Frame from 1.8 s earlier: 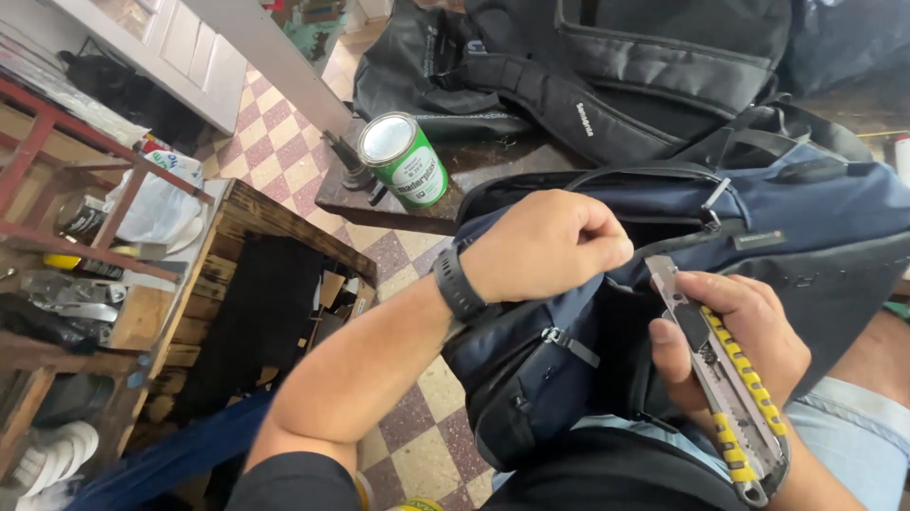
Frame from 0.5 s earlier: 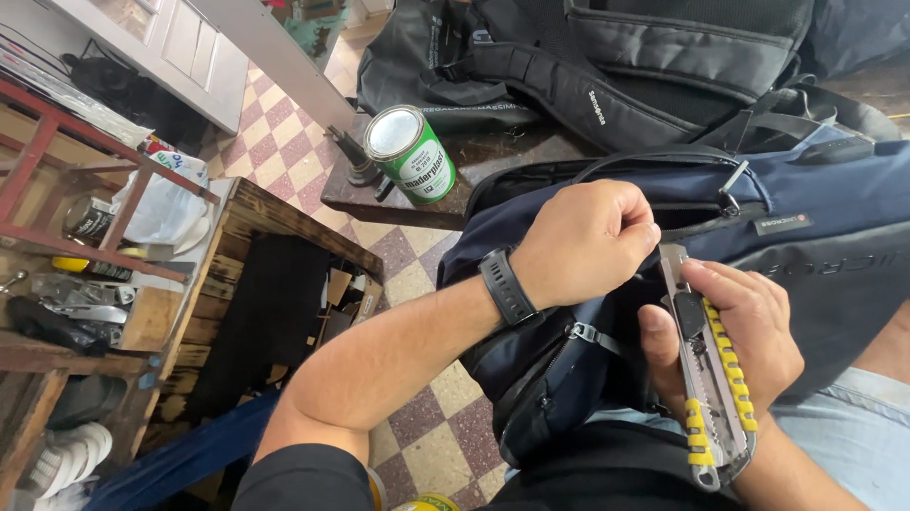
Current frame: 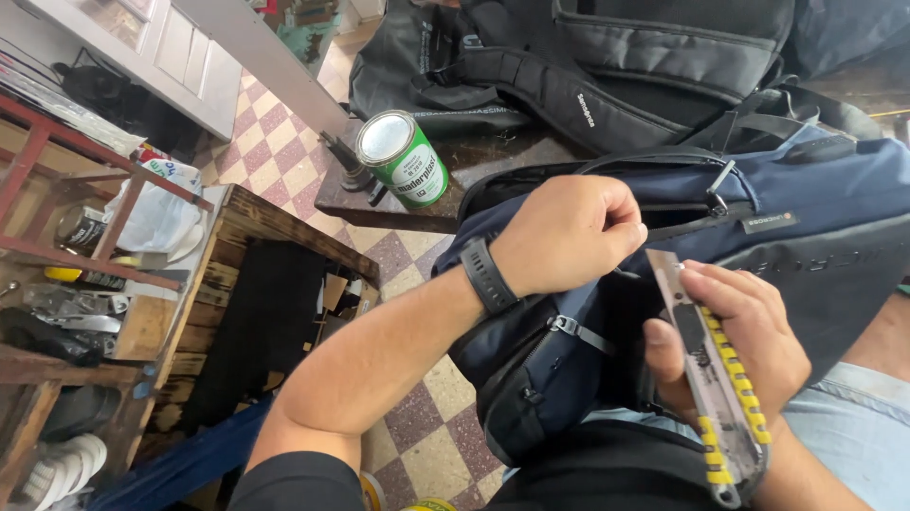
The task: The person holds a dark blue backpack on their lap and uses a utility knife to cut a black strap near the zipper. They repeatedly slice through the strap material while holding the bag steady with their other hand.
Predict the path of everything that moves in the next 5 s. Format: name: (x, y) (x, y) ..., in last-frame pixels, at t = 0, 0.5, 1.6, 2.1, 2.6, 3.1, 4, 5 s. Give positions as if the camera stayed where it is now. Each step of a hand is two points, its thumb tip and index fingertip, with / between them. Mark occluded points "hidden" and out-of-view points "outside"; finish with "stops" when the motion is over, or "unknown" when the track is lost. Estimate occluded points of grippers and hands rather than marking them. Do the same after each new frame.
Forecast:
yellow and grey utility knife: (710, 376) (771, 362) (752, 354) (816, 351) (879, 311) (886, 283) (847, 318) (848, 325)
dark blue backpack: (675, 284) (696, 281) (688, 289) (692, 287) (694, 284) (694, 286) (700, 289) (708, 292)
left hand: (632, 228)/(622, 246) (691, 211)/(659, 225) (686, 220)/(659, 234) (692, 218)/(675, 219) (684, 219)/(668, 219) (699, 222)/(682, 227) (703, 222)/(684, 230) (708, 221)/(687, 232)
right hand: (657, 321)/(691, 278) (718, 301)/(778, 272) (700, 287)/(744, 258) (737, 294)/(799, 285) (821, 313)/(852, 258) outside/(880, 267) (790, 312)/(807, 266) (776, 305)/(798, 263)

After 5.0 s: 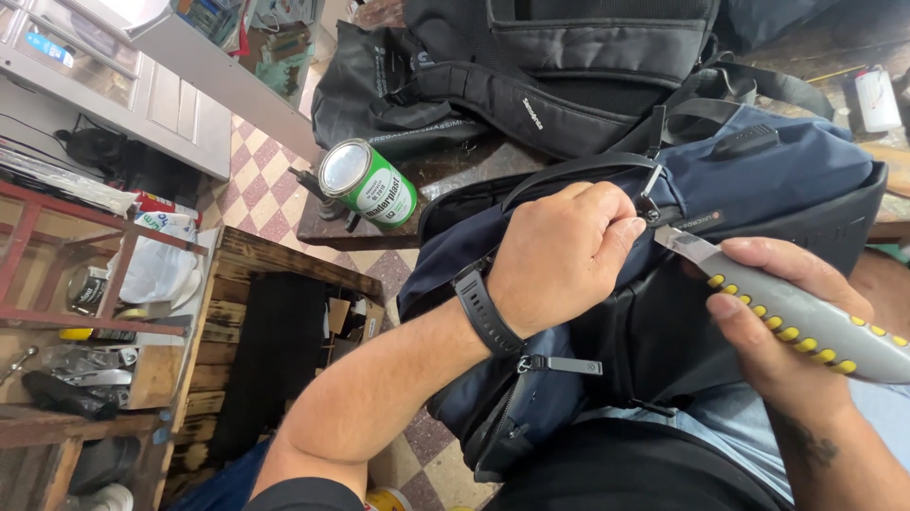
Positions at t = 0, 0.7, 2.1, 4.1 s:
yellow and grey utility knife: (789, 307) (796, 313) (761, 275) (663, 352)
dark blue backpack: (643, 291) (643, 293) (625, 310) (603, 295)
left hand: (632, 220)/(617, 233) (633, 222)/(619, 234) (639, 227)/(624, 232) (566, 227)/(557, 243)
right hand: (718, 293)/(736, 248) (723, 288)/(742, 253) (734, 286)/(749, 241) (619, 322)/(659, 273)

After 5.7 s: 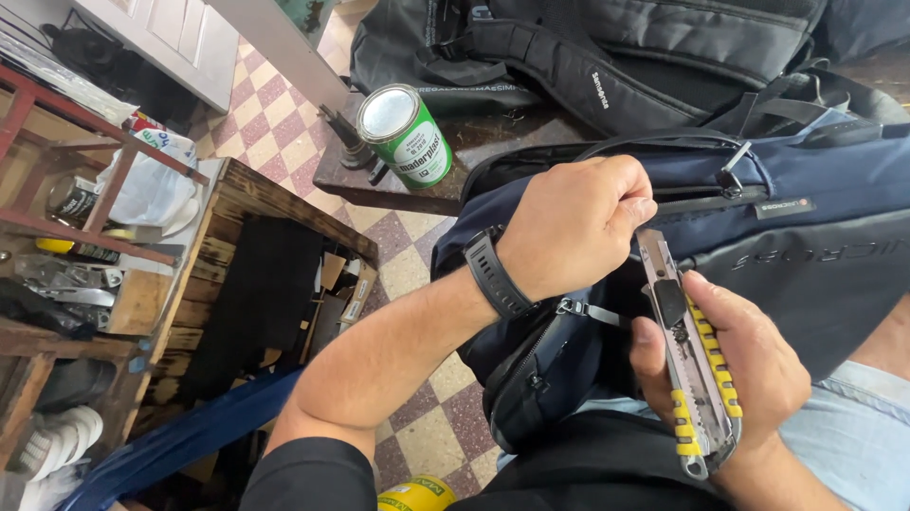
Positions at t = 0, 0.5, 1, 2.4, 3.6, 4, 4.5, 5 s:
yellow and grey utility knife: (687, 355) (690, 355) (787, 295) (859, 290) (767, 339) (739, 340) (693, 340) (671, 342)
dark blue backpack: (697, 270) (696, 268) (679, 282) (788, 241) (763, 231) (745, 214) (736, 215) (730, 223)
left hand: (642, 201)/(635, 214) (642, 202)/(635, 215) (580, 264)/(602, 236) (659, 260)/(659, 244) (655, 233)/(657, 220) (644, 216)/(648, 230) (636, 214)/(644, 231) (630, 214)/(637, 231)
right hand: (646, 320)/(700, 282) (651, 322)/(703, 283) (737, 298)/(833, 249) (804, 304)/(903, 220) (724, 315)/(798, 281) (693, 322)/(752, 277) (661, 319)/(702, 279) (641, 322)/(674, 287)

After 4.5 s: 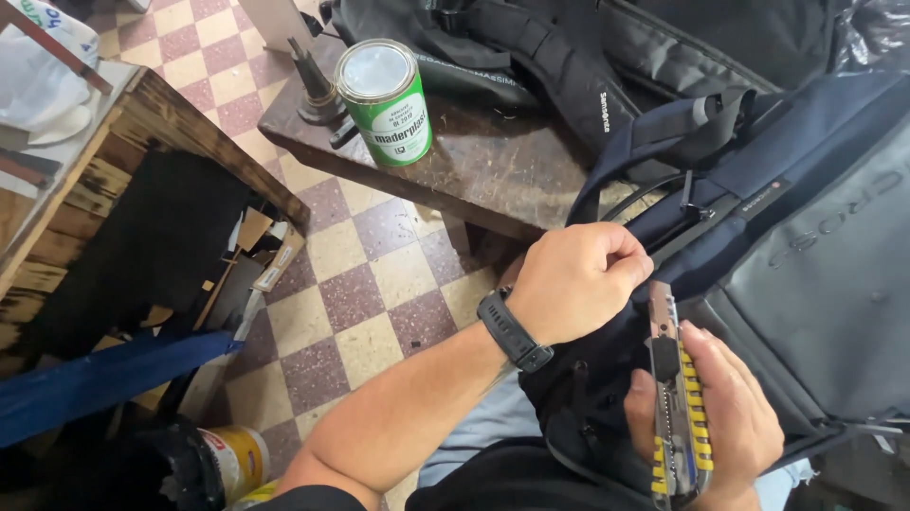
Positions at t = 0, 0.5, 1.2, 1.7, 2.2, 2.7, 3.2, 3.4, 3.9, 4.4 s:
yellow and grey utility knife: (674, 397) (653, 397) (669, 384) (669, 372) (677, 370) (682, 404) (665, 398) (671, 402) (685, 412) (675, 411)
dark blue backpack: (739, 284) (731, 290) (761, 280) (789, 286) (798, 287) (753, 287) (741, 288) (734, 285) (734, 275) (744, 291)
right hand: (645, 370)/(693, 338) (626, 370)/(666, 342) (644, 371)/(686, 336) (641, 368)/(691, 336) (647, 373)/(703, 336) (649, 381)/(708, 339) (638, 372)/(692, 343) (640, 380)/(690, 344) (646, 405)/(695, 347) (642, 377)/(685, 340)

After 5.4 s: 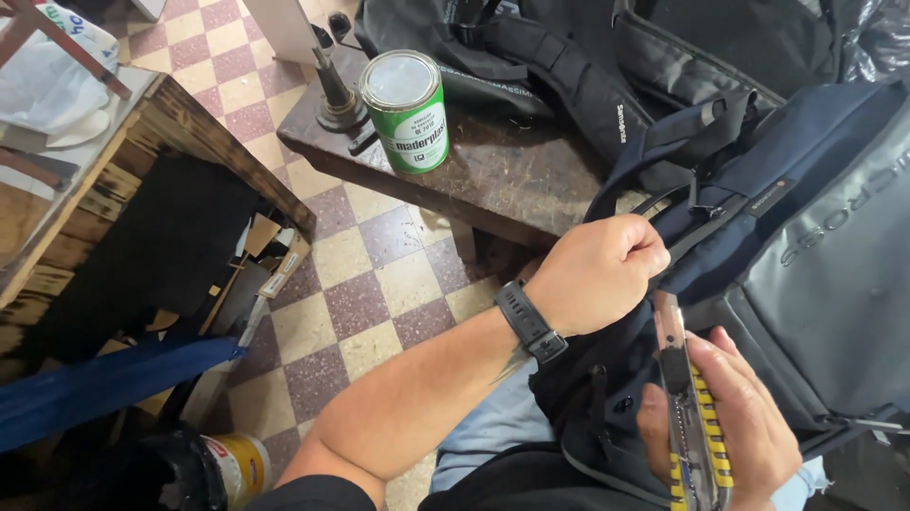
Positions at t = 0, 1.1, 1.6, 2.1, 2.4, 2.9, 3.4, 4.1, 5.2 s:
yellow and grey utility knife: (690, 409) (697, 372) (719, 359) (755, 339) (751, 418) (721, 423) (720, 424) (720, 423) (772, 415)
dark blue backpack: (746, 291) (813, 287) (804, 255) (743, 255) (774, 282) (785, 293) (780, 294) (781, 295) (790, 282)
left hand: (657, 250)/(655, 274) (638, 307)/(629, 314) (670, 300)/(660, 306) (688, 309)/(683, 317) (665, 288)/(659, 306) (667, 290)/(667, 304) (665, 286)/(669, 305) (666, 285)/(662, 306) (655, 282)/(649, 301)
right hand: (657, 385)/(699, 347) (660, 407)/(729, 369) unknown

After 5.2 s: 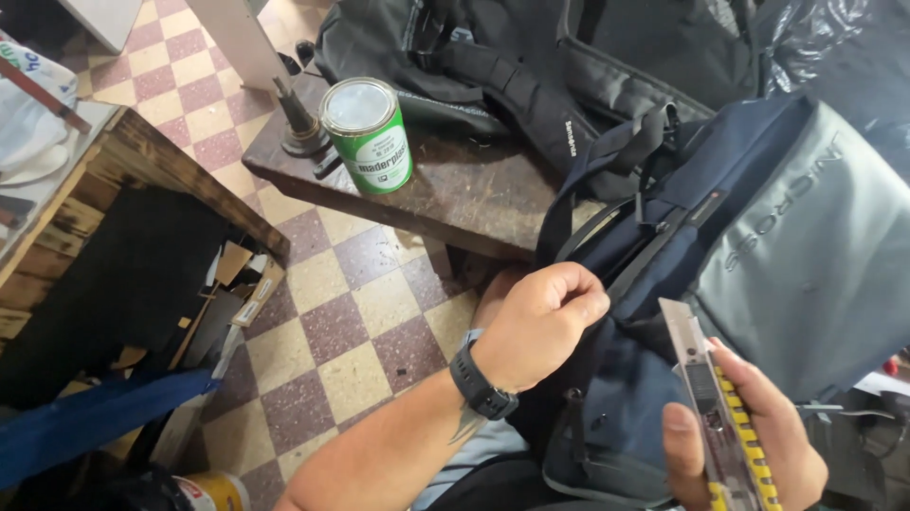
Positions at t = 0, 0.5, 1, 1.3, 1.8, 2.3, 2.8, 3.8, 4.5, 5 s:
yellow and grey utility knife: (715, 416) (672, 324) (702, 292) (703, 295) (670, 401) (638, 412) (634, 413) (640, 422) (639, 429) (629, 432)
dark blue backpack: (718, 291) (710, 273) (672, 277) (671, 280) (663, 280) (662, 285) (660, 287) (674, 295) (669, 297) (662, 301)
left hand: (602, 297)/(597, 315) (617, 271)/(604, 293) (594, 268)/(593, 273) (606, 291)/(590, 295) (583, 301)/(572, 315) (583, 299)/(577, 311) (585, 301)/(581, 319) (593, 293)/(582, 318) stops
right hand: (672, 409)/(730, 346) (623, 356)/(710, 299) (658, 321)/(741, 261) (659, 324)/(743, 256) (630, 407)/(692, 357) (602, 403)/(656, 357) (601, 397)/(656, 360) (604, 412)/(664, 371) (606, 417)/(658, 378) (599, 415)/(648, 379)

